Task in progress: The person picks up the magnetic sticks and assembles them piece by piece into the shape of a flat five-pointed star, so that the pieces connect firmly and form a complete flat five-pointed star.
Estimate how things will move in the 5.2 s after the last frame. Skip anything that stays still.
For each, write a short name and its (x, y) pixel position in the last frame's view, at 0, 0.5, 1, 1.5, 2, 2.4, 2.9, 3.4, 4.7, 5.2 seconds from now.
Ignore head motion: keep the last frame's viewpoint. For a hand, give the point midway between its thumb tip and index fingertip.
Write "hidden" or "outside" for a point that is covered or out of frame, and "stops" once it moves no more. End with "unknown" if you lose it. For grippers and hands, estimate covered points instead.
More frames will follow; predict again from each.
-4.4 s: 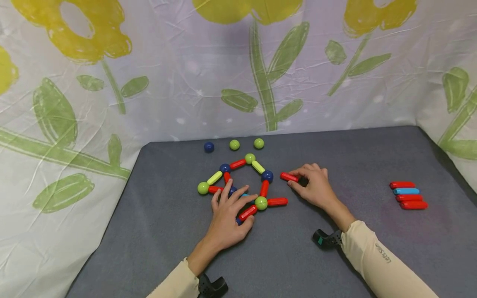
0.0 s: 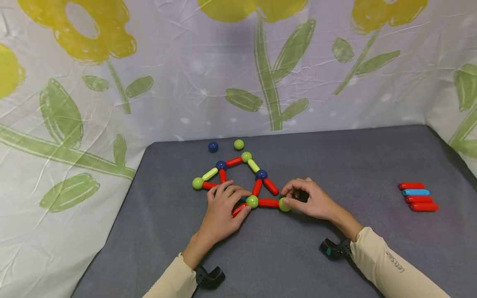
magnetic stick-and-ball star frame: (235, 184) (247, 189) (246, 190) (245, 190) (245, 191) (247, 191) stops
red magnetic stick: (271, 186) (281, 196) (282, 196) (280, 198) (279, 200) (280, 201) (278, 203) (274, 212) stops
green magnetic ball: (285, 204) (291, 221) (292, 220) (289, 219) (288, 214) (289, 216) (282, 220) (273, 230) stops
left hand: (245, 200) (252, 206) (264, 212) (262, 212) (261, 211) (258, 208) (252, 204) stops
right hand: (277, 198) (275, 194) (274, 191) (273, 190) (272, 189) (275, 194) (271, 189) (271, 194) (380, 184) (401, 192)

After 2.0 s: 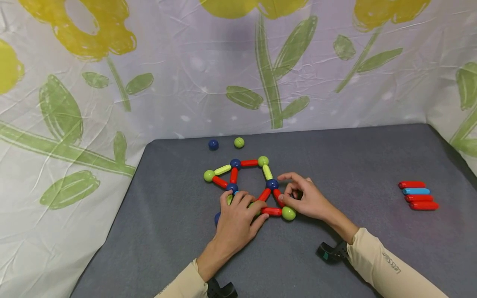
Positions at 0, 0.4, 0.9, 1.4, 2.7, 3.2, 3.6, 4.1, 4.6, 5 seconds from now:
red magnetic stick: (279, 198) (280, 200) (278, 202) (274, 210) (272, 212) (272, 212) (272, 212) (267, 210) stops
green magnetic ball: (288, 213) (289, 215) (282, 218) (273, 228) (270, 230) (270, 230) (270, 230) (266, 229) stops
red magnetic stick: (424, 205) (424, 205) (424, 205) (424, 205) hidden (420, 203) (362, 182) (343, 174) (343, 175) (319, 184)
red magnetic stick: (420, 198) (420, 198) (420, 198) (420, 198) (420, 198) (418, 196) (360, 177) (342, 169) stops
red magnetic stick: (412, 185) (412, 185) (412, 185) (412, 185) (412, 185) (406, 182) (352, 167) (336, 158) stops
light blue magnetic stick: (417, 191) (417, 191) (417, 191) (417, 191) (417, 191) (415, 189) (360, 171) (343, 164) stops
left hand: (262, 209) (258, 206) (252, 202) (255, 203) (252, 201) stops
right hand: (272, 187) (275, 193) (271, 188) (271, 192) (380, 183) (401, 190) (348, 173) (335, 166) (334, 176) (313, 184)

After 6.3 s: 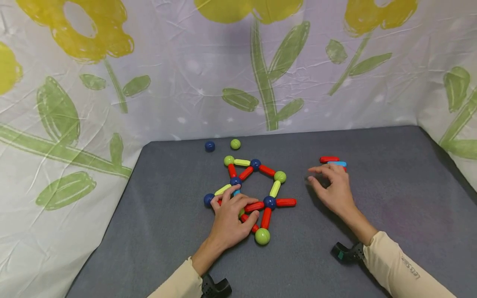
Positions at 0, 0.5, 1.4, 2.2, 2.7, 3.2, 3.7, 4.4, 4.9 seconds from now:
magnetic stick-and-ball star frame: (246, 193) (246, 193) (250, 194) (248, 194) (247, 193) (247, 193) (243, 193) (229, 193) (223, 190)
red magnetic stick: (267, 218) (267, 218) (268, 221) (267, 220) (267, 219) (266, 219) (261, 219) (232, 221) (221, 217)
green magnetic ball: (262, 236) (262, 236) (263, 239) (263, 239) (262, 237) (262, 236) (257, 237) (221, 236) (208, 230)
red magnetic stick: (286, 202) (286, 202) (289, 206) (287, 205) (287, 203) (286, 202) (281, 203) (258, 210) (247, 209)
red magnetic stick: (332, 171) (326, 175) (294, 190) (290, 192) (290, 189) (289, 189) (286, 190) (267, 198) (257, 198)
left hand: (253, 206) (253, 206) (255, 208) (253, 207) (252, 206) (251, 207) (247, 205) (226, 207) (215, 197)
right hand: (302, 175) (316, 172) (286, 188) (285, 202) (283, 201) (283, 201) (281, 196) (266, 167) (242, 148)

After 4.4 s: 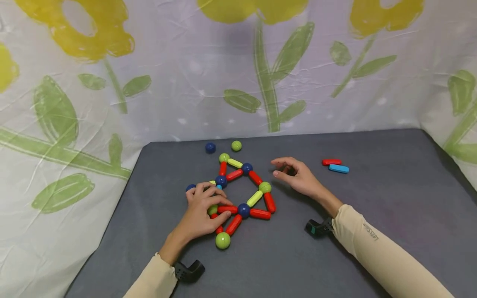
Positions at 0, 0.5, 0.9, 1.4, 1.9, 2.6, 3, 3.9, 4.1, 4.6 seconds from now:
magnetic stick-and-ball star frame: (230, 195) (224, 193) (223, 192) (223, 192) (229, 191) (239, 190) (243, 189) (244, 189) stops
red magnetic stick: (234, 225) (223, 221) (226, 220) (226, 220) (226, 220) (251, 217) (257, 214) stops
green magnetic ball: (223, 241) (210, 235) (213, 233) (213, 233) (213, 233) (244, 234) (253, 231) stops
green magnetic ball: (236, 146) (236, 146) (236, 146) (248, 147) (279, 157) (294, 190) (294, 196) (294, 197) (294, 198) (296, 201)
red magnetic stick: (260, 214) (249, 212) (251, 210) (251, 210) (251, 210) (273, 203) (278, 198) (278, 199) stops
red magnetic stick: (270, 202) (259, 202) (262, 199) (262, 199) (262, 199) (279, 190) (282, 185) (283, 186) stops
left hand: (227, 210) (216, 200) (215, 206) (215, 206) (221, 205) (234, 203) (238, 202) unknown
right hand: (268, 169) (243, 150) (233, 146) (240, 148) (268, 158) (285, 190) (285, 197) (280, 194) (278, 196) (275, 202)

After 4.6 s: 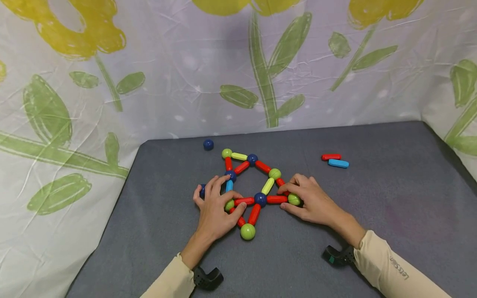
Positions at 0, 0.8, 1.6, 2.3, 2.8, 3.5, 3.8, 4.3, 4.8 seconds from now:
magnetic stick-and-ball star frame: (244, 189) (245, 189) (244, 188) (258, 185) (262, 182) (258, 183) stops
red magnetic stick: (255, 214) (255, 215) (253, 214) (249, 217) (250, 210) (234, 197) hidden hidden hidden
green magnetic ball: (247, 232) (247, 233) (245, 232) (234, 228) (235, 219) (221, 204) (214, 198) (212, 198) (210, 198)
green magnetic ball: (294, 199) (296, 200) (294, 199) (294, 222) (293, 220) (263, 226) (263, 226) (259, 227) (258, 228)
red magnetic stick: (277, 199) (278, 200) (276, 199) (278, 213) (278, 210) (255, 209) (255, 209) (253, 210) (252, 211)
red magnetic stick: (282, 186) (283, 187) (284, 188) (292, 204) (294, 202) (273, 212) (273, 212) (271, 213) (268, 213)
red magnetic stick: (332, 156) (332, 156) (332, 156) (332, 156) (332, 156) (331, 157) (322, 164) (306, 176) (299, 179)
light blue magnetic stick: (338, 163) (338, 163) (338, 163) (338, 163) (338, 163) (336, 163) (331, 170) (320, 182) (318, 186)
right hand: (273, 200) (275, 201) (275, 193) (280, 185) (284, 183) (316, 157) (312, 164) (296, 177) (294, 177)

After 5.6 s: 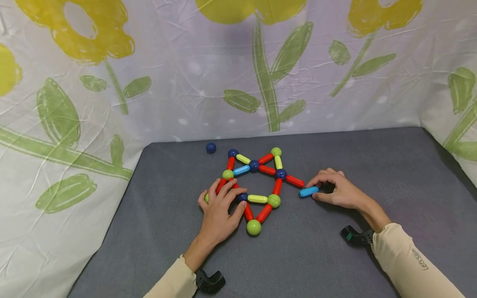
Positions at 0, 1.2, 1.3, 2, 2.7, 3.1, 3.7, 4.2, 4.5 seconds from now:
magnetic stick-and-ball star frame: (252, 185) (252, 185) (252, 185) (249, 192) (249, 197) stops
green magnetic ball: (253, 228) (253, 228) (253, 228) (231, 234) (227, 240) stops
dark blue magnetic ball: (211, 148) (211, 148) (211, 148) (211, 148) (211, 148) (211, 148) (211, 148) (221, 150) (241, 147)
red magnetic stick: (248, 211) (248, 212) (248, 212) (231, 218) (230, 222) stops
red magnetic stick: (265, 214) (264, 214) (264, 214) (246, 224) (243, 231) stops
red magnetic stick: (295, 181) (295, 182) (295, 182) (290, 201) (290, 211) stops
light blue magnetic stick: (309, 191) (290, 198) (290, 199) (277, 217) (276, 227) stops
left hand: (240, 195) (242, 197) (241, 197) (232, 200) (232, 206) stops
right hand: (302, 192) (288, 184) (288, 183) (291, 175) (242, 154) (219, 153) (202, 150) (212, 152) (232, 147)

